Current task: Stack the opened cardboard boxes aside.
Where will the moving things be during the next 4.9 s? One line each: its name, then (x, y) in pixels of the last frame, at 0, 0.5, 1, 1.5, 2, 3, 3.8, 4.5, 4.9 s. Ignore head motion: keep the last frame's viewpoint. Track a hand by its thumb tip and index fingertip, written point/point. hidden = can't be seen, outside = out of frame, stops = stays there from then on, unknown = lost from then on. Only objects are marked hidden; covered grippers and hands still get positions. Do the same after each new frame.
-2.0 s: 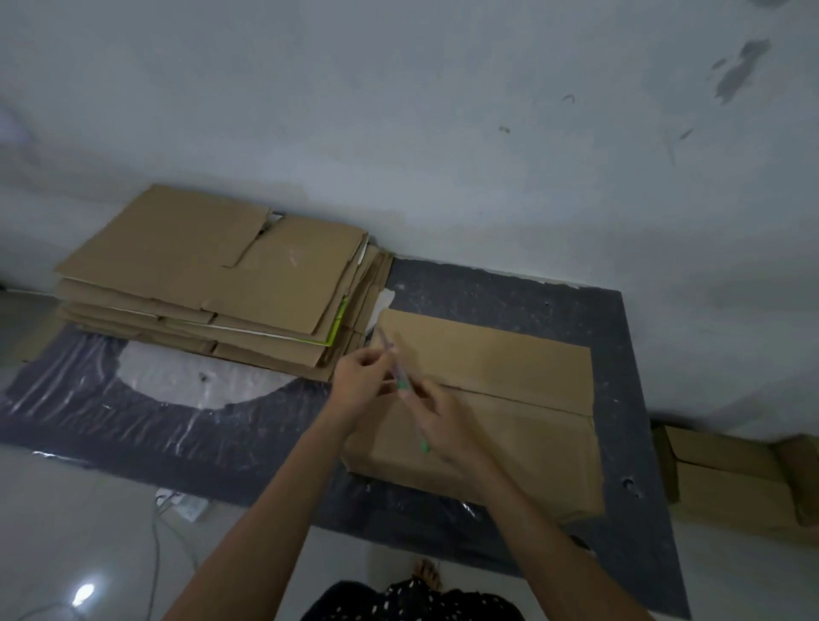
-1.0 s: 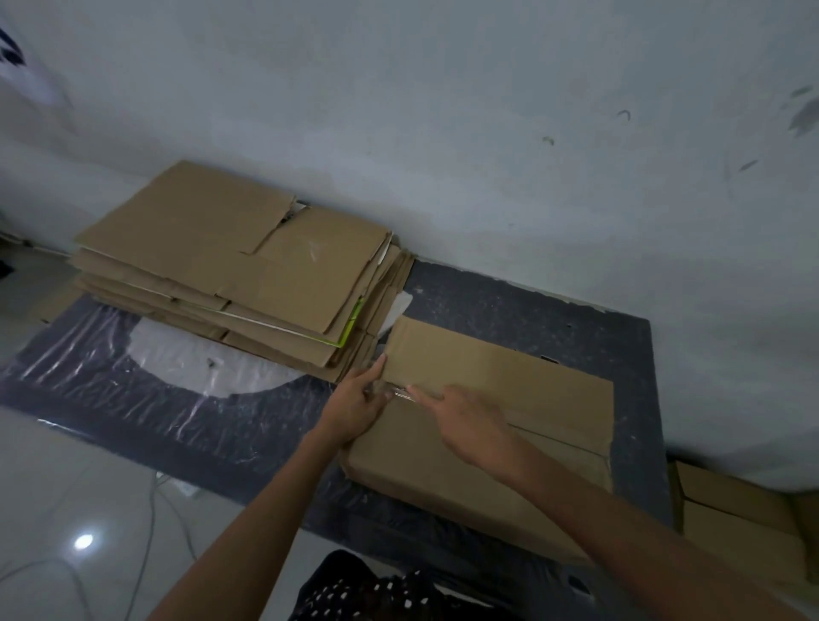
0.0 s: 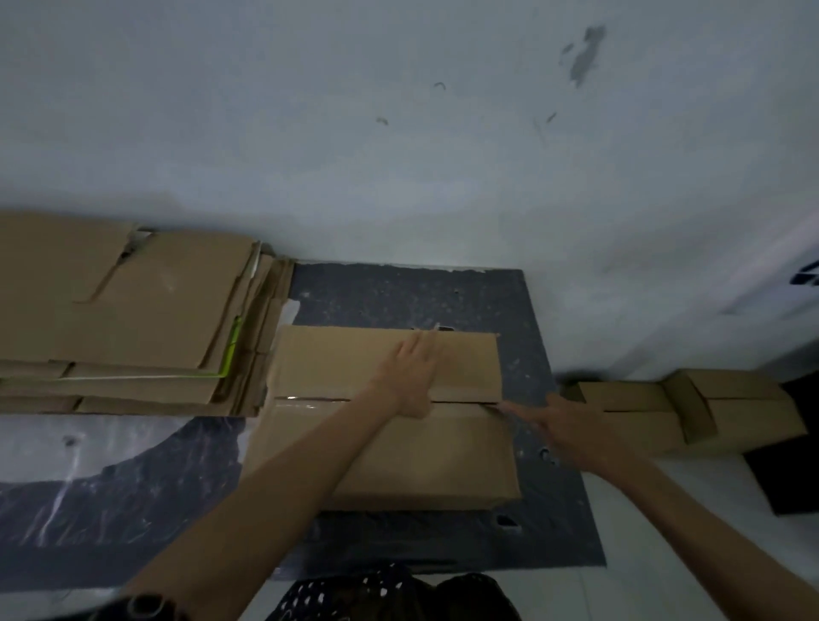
green utility knife: (502, 408) (517, 413) (525, 410) (566, 402) (510, 373) (532, 394) (529, 413) (405, 404) (242, 433)
left hand: (427, 397)/(445, 339) (451, 402)/(468, 339) (451, 390)/(467, 339) (447, 393)/(466, 345) (456, 387)/(460, 355) (484, 425)/(463, 408) (474, 404)/(463, 387) (406, 376)/(410, 385) (267, 415)/(268, 404)
right hand: (529, 418)/(498, 393) (534, 432)/(510, 409) (536, 424)/(508, 399) (572, 436)/(551, 391) (479, 380)/(503, 368) (538, 388)/(531, 391) (537, 411)/(533, 422) (407, 394)/(395, 400) (331, 417)/(314, 334)

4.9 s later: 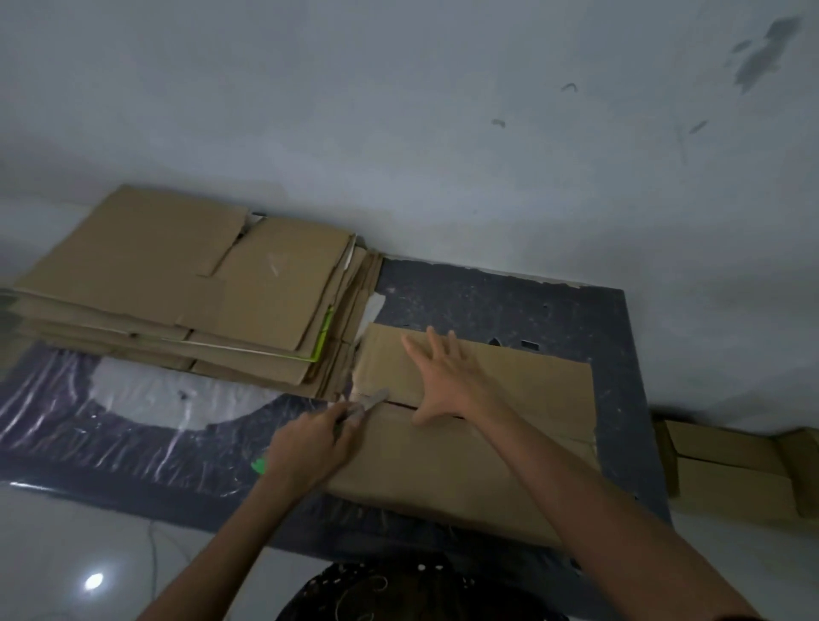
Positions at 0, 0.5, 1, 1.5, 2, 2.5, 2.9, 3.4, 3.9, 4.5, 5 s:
brown cardboard box with printed interior: (471, 429) (469, 426) (464, 431) (468, 430) (464, 423) (461, 421) (467, 424) (461, 423) (456, 415) (451, 412) (457, 416)
green utility knife: (333, 423) (319, 406) (304, 393) (307, 390) (311, 384) (305, 389) (314, 379) (332, 387) (324, 391) (325, 389) (294, 403)
left hand: (359, 411)/(357, 397) (331, 411)/(348, 381) (334, 393)/(347, 379) (336, 391)/(350, 380) (333, 391)/(349, 380) (298, 386)/(322, 389) (311, 373)/(322, 389) (334, 378)/(336, 388) (334, 380)/(332, 393) (334, 380)/(325, 393) (291, 407)/(309, 401)
right hand: (413, 421)/(405, 335) (414, 400)/(404, 326) (413, 404)/(400, 332) (417, 399)/(401, 332) (372, 397)/(355, 350) (379, 400)/(359, 345) (381, 396)/(395, 342) (335, 422)/(366, 404) (348, 412)/(359, 404) (339, 414)/(347, 408) (349, 417)/(357, 402)

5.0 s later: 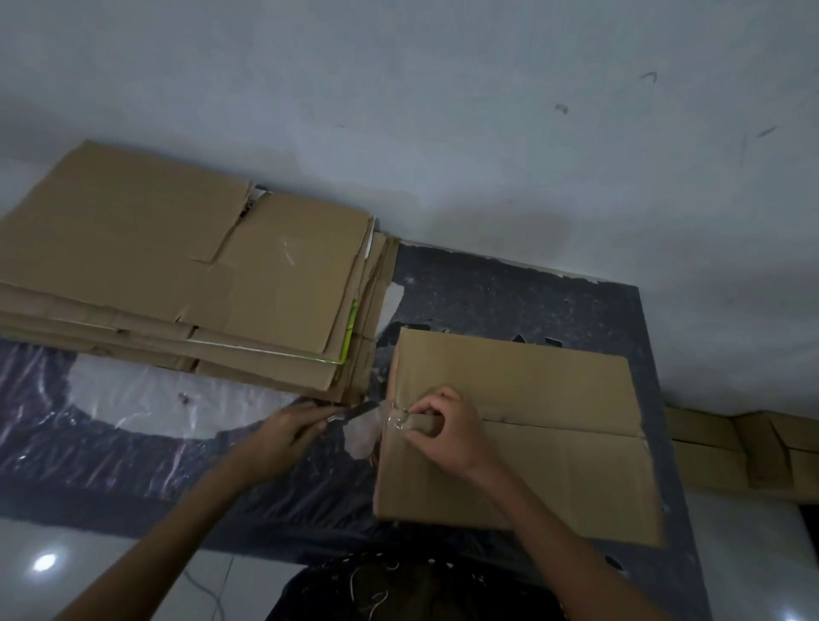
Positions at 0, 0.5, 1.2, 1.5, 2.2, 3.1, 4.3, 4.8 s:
brown cardboard box with printed interior: (518, 433) (534, 446) (525, 443) (510, 421) (582, 344) (622, 405) (575, 383) (573, 396)
green utility knife: (335, 417) (301, 471) stops
left hand: (329, 420)/(346, 412) (377, 376)/(388, 402) (502, 379)/(446, 312) (478, 389)/(400, 347) (495, 347)/(463, 265) (416, 289)/(406, 268) (467, 377)/(447, 396) (504, 373)/(523, 376)
right hand: (398, 432)/(405, 415) (463, 421)/(451, 420) (533, 541)/(585, 459) (539, 436)/(621, 392) (704, 376)/(713, 326) (555, 396)/(600, 335) (465, 470)/(503, 390) (511, 401)/(518, 373)

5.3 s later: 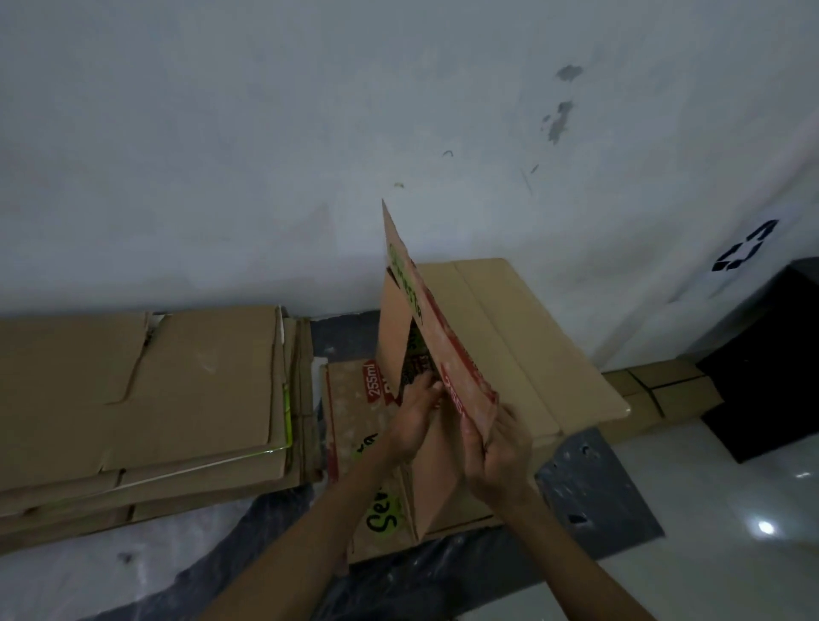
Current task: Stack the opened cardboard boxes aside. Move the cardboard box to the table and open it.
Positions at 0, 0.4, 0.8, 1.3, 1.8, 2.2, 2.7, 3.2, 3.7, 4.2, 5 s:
brown cardboard box with printed interior: (467, 391) (458, 396) (454, 407) (437, 397) (399, 401) (406, 415) (404, 433) (429, 430) (465, 434) (371, 395) (68, 409)
left hand: (446, 375)/(452, 375) (391, 464)/(394, 482) (391, 371)/(351, 344) (279, 309)/(282, 304) (228, 361)/(251, 368) (332, 464)/(336, 473) (342, 447)/(295, 460) (365, 444)/(357, 426) (375, 421)/(372, 416) (276, 406)/(265, 397) outside
right hand: (470, 409)/(462, 391) (469, 405)/(463, 384) (433, 455)/(426, 430) (447, 439)/(435, 406) (382, 441)/(347, 396) (364, 475)/(361, 414) (495, 497)/(516, 508) (500, 506)/(517, 516) (558, 500)/(567, 500) (508, 432)/(514, 423) (241, 370)/(278, 345)

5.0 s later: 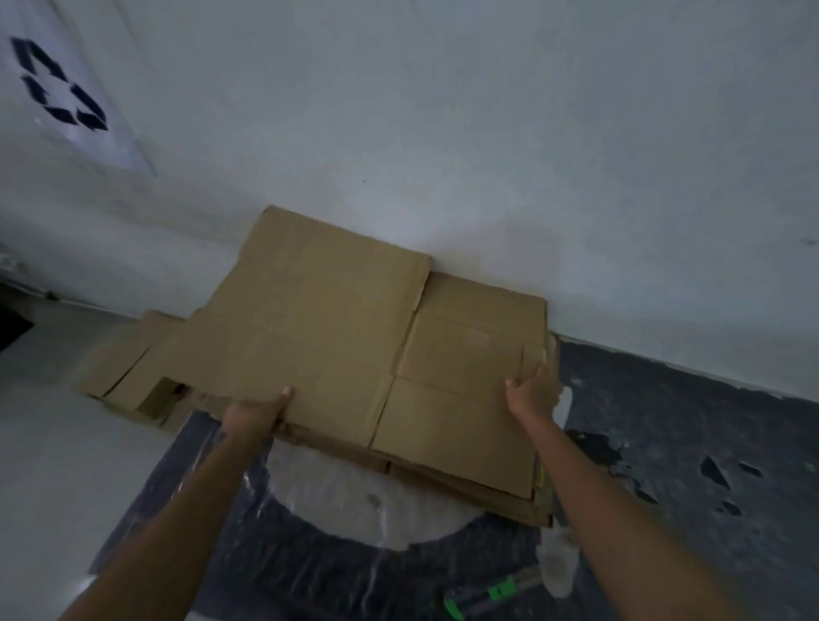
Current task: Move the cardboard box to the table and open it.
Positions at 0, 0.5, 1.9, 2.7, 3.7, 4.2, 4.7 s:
brown cardboard box with printed interior: (371, 352) (343, 326) stops
brown cardboard box marked PICO: hidden hidden (249, 409) (217, 392) (27, 292) (128, 332) (543, 463)
left hand: (292, 383)/(271, 404) (254, 406)/(253, 424) (218, 443)/(217, 455) (173, 419)/(176, 428) outside outside (417, 379)/(405, 384)
right hand: (510, 377)/(549, 365) (411, 378)/(424, 352) (260, 374)/(272, 357) (233, 348)/(255, 330) (113, 227)/(179, 219) (247, 289)/(304, 289) (675, 457)/(694, 445)

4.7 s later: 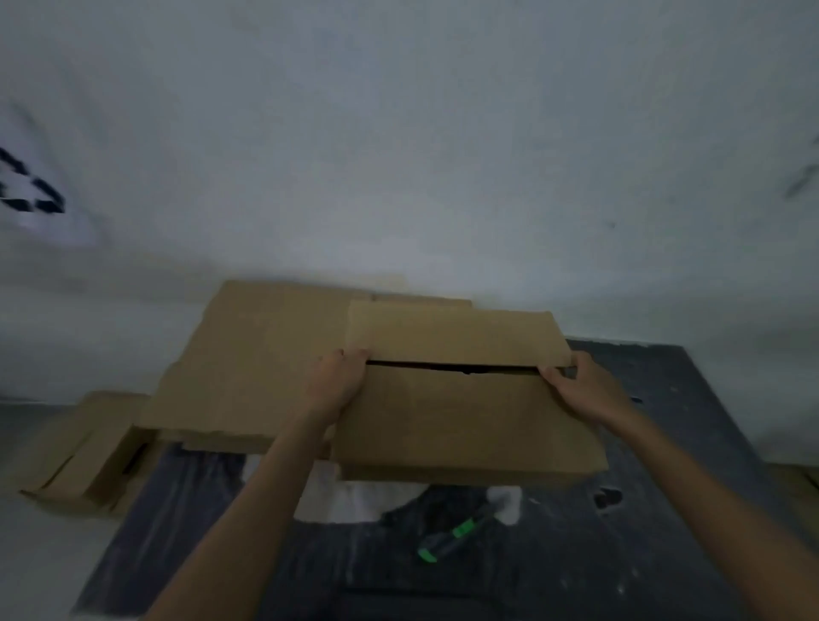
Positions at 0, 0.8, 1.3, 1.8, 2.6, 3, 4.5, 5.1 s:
green utility knife: (461, 530) (461, 530) (461, 530) (461, 530) (461, 530) (461, 530) (553, 469) (578, 468)
brown cardboard box marked PICO: (463, 391) (622, 396) (650, 411) (697, 504) (710, 514) (647, 489) (652, 485) (651, 482)
left hand: (363, 347)/(356, 361) (544, 372)/(527, 366) (555, 431)/(566, 429) (607, 515)/(582, 491) (611, 525)/(601, 513) (561, 501)/(539, 491) (575, 477)/(543, 459) (579, 478)/(557, 461)
right hand: (541, 361)/(558, 357) (684, 403)/(708, 394) (707, 461)/(734, 441) (776, 584)/(779, 575) outside/(792, 544) (767, 530)/(747, 527) (632, 473)/(591, 450) (621, 465)/(581, 445)

